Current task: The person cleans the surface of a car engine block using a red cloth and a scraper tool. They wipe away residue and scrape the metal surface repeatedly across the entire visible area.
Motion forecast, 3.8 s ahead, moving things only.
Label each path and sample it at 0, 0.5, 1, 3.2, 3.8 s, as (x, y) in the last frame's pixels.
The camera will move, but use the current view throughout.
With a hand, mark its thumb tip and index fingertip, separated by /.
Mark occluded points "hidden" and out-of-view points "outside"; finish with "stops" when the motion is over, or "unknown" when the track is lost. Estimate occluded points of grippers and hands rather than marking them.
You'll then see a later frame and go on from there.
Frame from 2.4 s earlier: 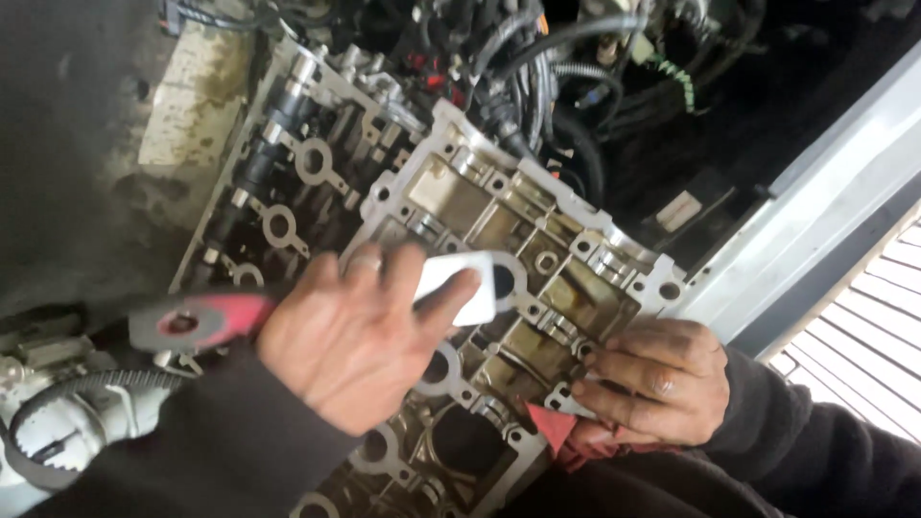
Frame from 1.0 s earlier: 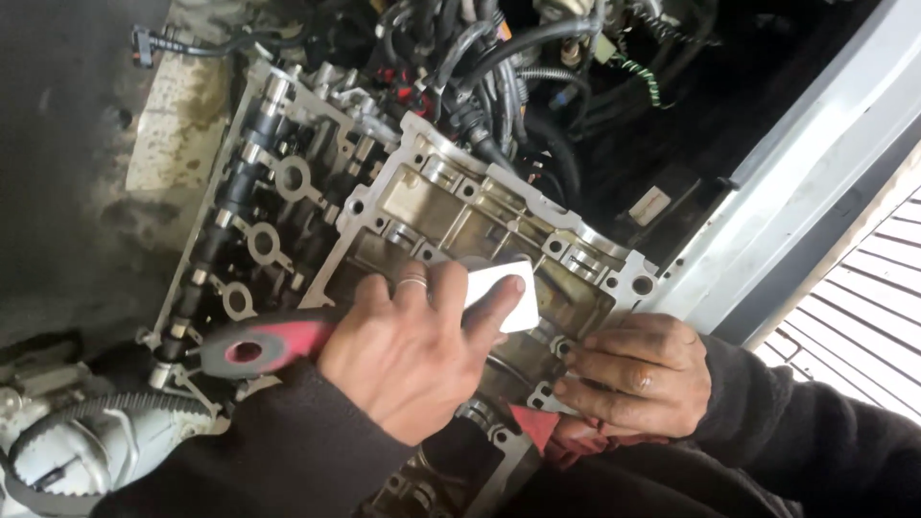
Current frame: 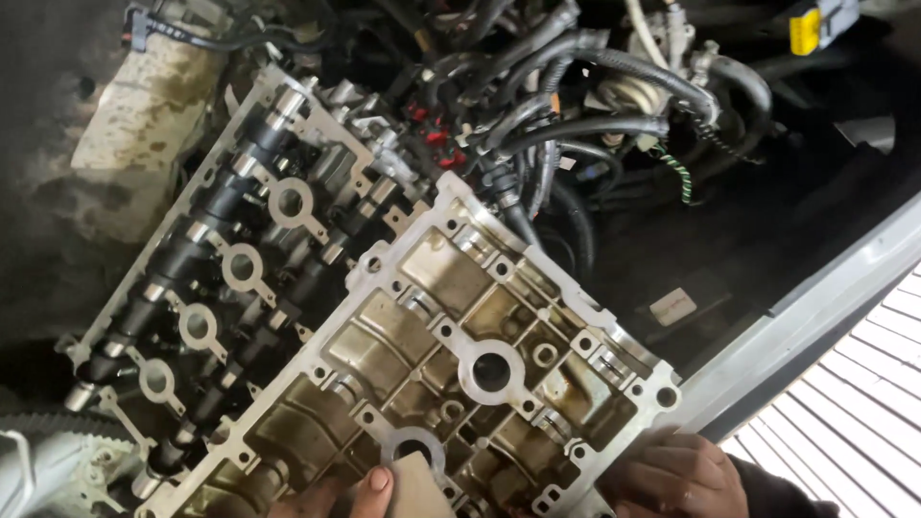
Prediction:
metal scraper with red and grey handle: (410, 492) hidden hidden (430, 504) (431, 507)
red cloth: (655, 509) (753, 440) (556, 371) hidden hidden
right hand: (616, 500)/(617, 496) (827, 441)/(795, 425) (542, 481)/(461, 465) (503, 349)/(438, 293) (497, 332)/(435, 305)

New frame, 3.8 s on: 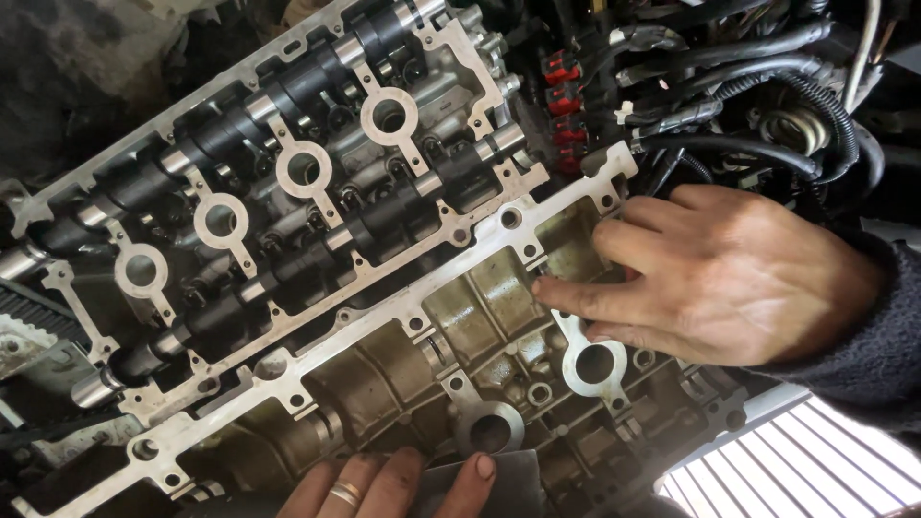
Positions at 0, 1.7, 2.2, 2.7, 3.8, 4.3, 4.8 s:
metal scraper with red and grey handle: (482, 489) outside outside outside (555, 363) (569, 380) (557, 363)
red cloth: hidden outside (598, 373) (629, 477) (656, 495) (662, 489) (673, 490)
left hand: (457, 482)/(484, 454) outside outside outside (542, 370)/(541, 301) (561, 370)/(574, 312) (543, 368)/(548, 308)
right hand: (612, 317)/(545, 266) outside (606, 428)/(606, 377) (647, 499)/(652, 467) (671, 499)/(686, 500) (675, 491)/(694, 500) (676, 495)/(694, 493)

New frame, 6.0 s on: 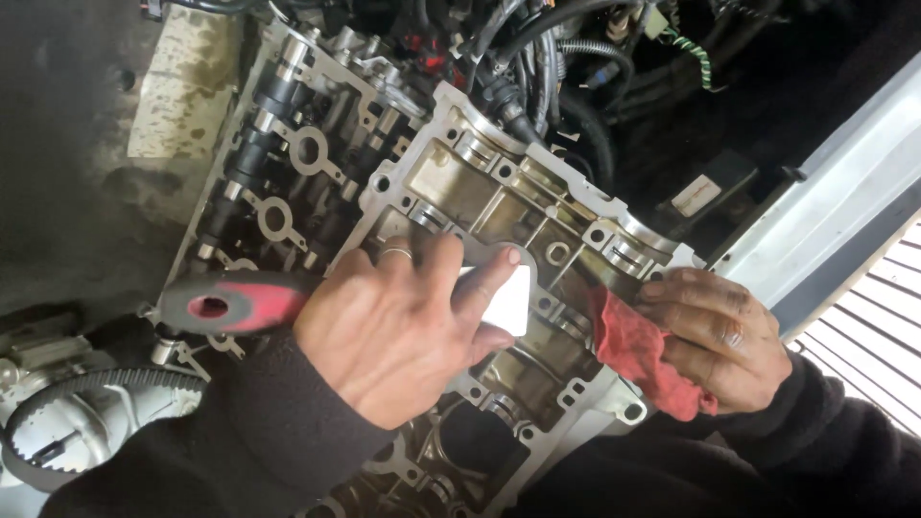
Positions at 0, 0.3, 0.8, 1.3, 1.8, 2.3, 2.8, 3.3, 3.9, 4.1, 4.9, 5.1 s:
metal scraper with red and grey handle: (486, 298) (484, 296) (497, 292) (505, 286) (420, 318) (336, 335) (376, 312) (411, 311) (431, 304) (430, 306) (441, 326) (446, 318)
red cloth: (643, 353) (642, 357) (641, 357) (643, 348) (560, 277) (447, 323) (607, 466) (677, 283) (683, 278) (675, 269) (651, 273) (655, 269)
left hand: (496, 337)/(505, 240) (496, 336)/(499, 242) (504, 324)/(505, 234) (508, 322)/(510, 226) (437, 374)/(409, 259) (365, 379)/(316, 286) (393, 382)/(349, 296) (436, 352)/(430, 282) (449, 347)/(443, 273) (460, 339)/(439, 271) (484, 339)/(432, 296) (489, 322)/(435, 283)
right hand: (644, 357)/(660, 340) (644, 361)/(660, 346) (636, 357)/(655, 343) (642, 353)/(657, 340) (634, 334)/(636, 298) (521, 334)/(469, 302) (626, 479)/(592, 402) (644, 276)/(650, 246) (652, 270)/(661, 249) (649, 267)/(648, 238) (626, 269)/(626, 237) (628, 267)/(632, 239)

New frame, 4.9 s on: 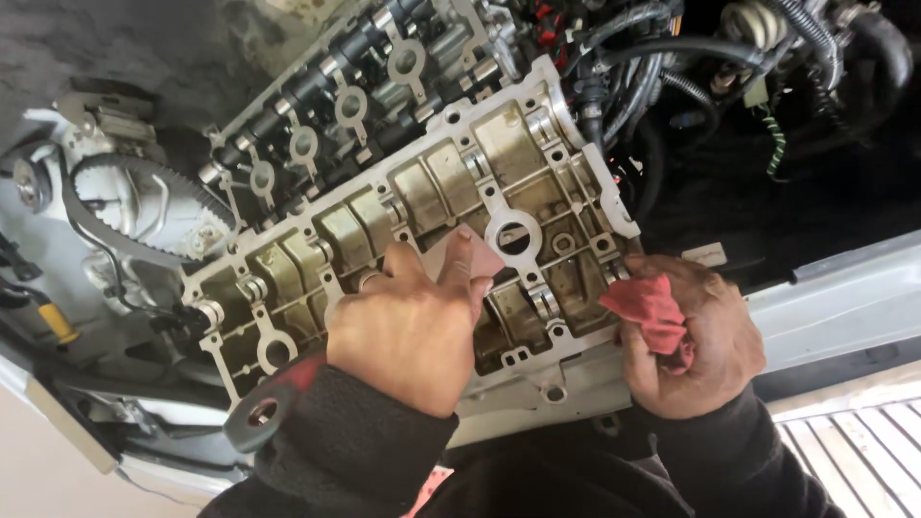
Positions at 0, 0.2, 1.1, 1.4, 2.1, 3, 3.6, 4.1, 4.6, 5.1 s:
metal scraper with red and grey handle: (453, 259) (461, 254) (479, 244) (478, 250) (507, 239) (521, 233) (489, 234) (458, 271) (433, 500) outside
red cloth: (651, 312) (656, 311) (655, 310) (654, 309) (655, 311) (660, 306) (662, 308) (662, 316) outside (290, 302)
left hand: (481, 288)/(459, 232) (493, 277)/(468, 222) (506, 275)/(479, 219) (505, 283)/(480, 226) (533, 275)/(505, 209) (547, 273)/(521, 206) (522, 256)/(494, 193) (498, 301)/(477, 240) outside/(480, 509) outside
right hand: (632, 300)/(647, 271) (635, 298)/(651, 275) (635, 300)/(653, 273) (632, 302)/(652, 271) (637, 306)/(661, 271) (644, 299)/(672, 266) (650, 303)/(675, 268) (657, 313)/(668, 278) outside/(511, 488) (323, 306)/(302, 307)

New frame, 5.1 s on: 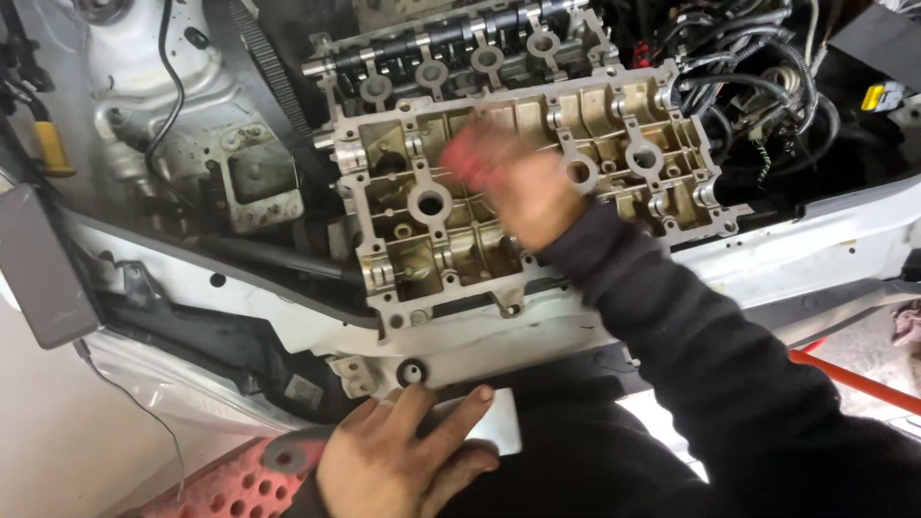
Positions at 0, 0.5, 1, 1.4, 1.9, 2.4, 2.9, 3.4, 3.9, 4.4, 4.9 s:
metal scraper with red and grey handle: (468, 423) (379, 265) (414, 205) (422, 175) (475, 195) (471, 184) (477, 171) (495, 172) (491, 179) (490, 185) (482, 183)
red cloth: (469, 155) (653, 220) (716, 186) (714, 193) (708, 197) (709, 197) (709, 199) (719, 209) (697, 230) (688, 221) (688, 217)
left hand: (488, 471)/(484, 397) (397, 300)/(383, 233) (434, 231)/(421, 186) (444, 199)/(423, 158) (495, 221)/(479, 176) (492, 209)/(473, 165) (493, 198)/(478, 151) (495, 203)/(505, 155) (492, 203)/(519, 168) (486, 206)/(505, 166) (481, 204)/(512, 168)
right hand: (499, 168)/(487, 160) (671, 213)/(642, 208) (739, 177)/(721, 156) (740, 185)/(719, 164) (731, 193)/(726, 188) (730, 190)/(727, 182) (728, 191)/(725, 183) (735, 203)/(732, 192) (717, 224)/(715, 213) (706, 214)/(703, 199) (705, 209)/(701, 192)

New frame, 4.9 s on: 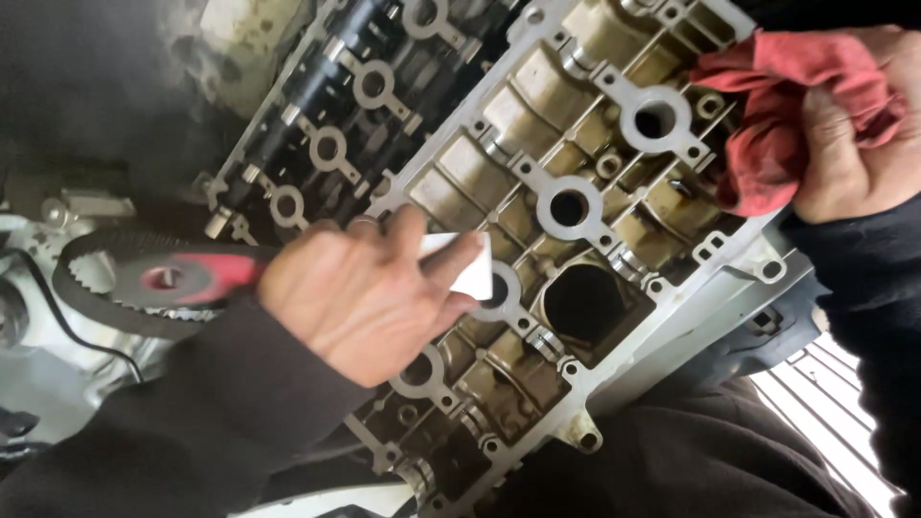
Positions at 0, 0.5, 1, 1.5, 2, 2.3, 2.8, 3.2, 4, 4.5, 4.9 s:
metal scraper with red and grey handle: (450, 265) (449, 266) (431, 290) (482, 277) (467, 254) (478, 256) (489, 247) (495, 238) (732, 396) (479, 498) (442, 350)
red cloth: (789, 112) (775, 106) (767, 81) (798, 45) (773, 34) (783, 54) (817, 39) (817, 39) (817, 257) (498, 261) (690, 254)
left hand: (463, 298)/(476, 209) (446, 300)/(460, 220) (455, 334)/(453, 251) (522, 290)/(460, 259) (514, 252)/(446, 246) (518, 248)/(452, 253) (535, 252)/(465, 249) (535, 242)/(468, 232) (802, 417)/(742, 351) (527, 501)/(448, 474) (477, 381)/(433, 301)
right hand: (821, 86)/(799, 49) (804, 91)/(788, 58) (821, 73)/(808, 52) (848, 10)/(837, 2) (829, 4)/outside (837, 15)/outside (853, 10)/outside (847, 20)/outside (920, 244)/(849, 169) (533, 317)/(487, 263) (739, 261)/(724, 227)

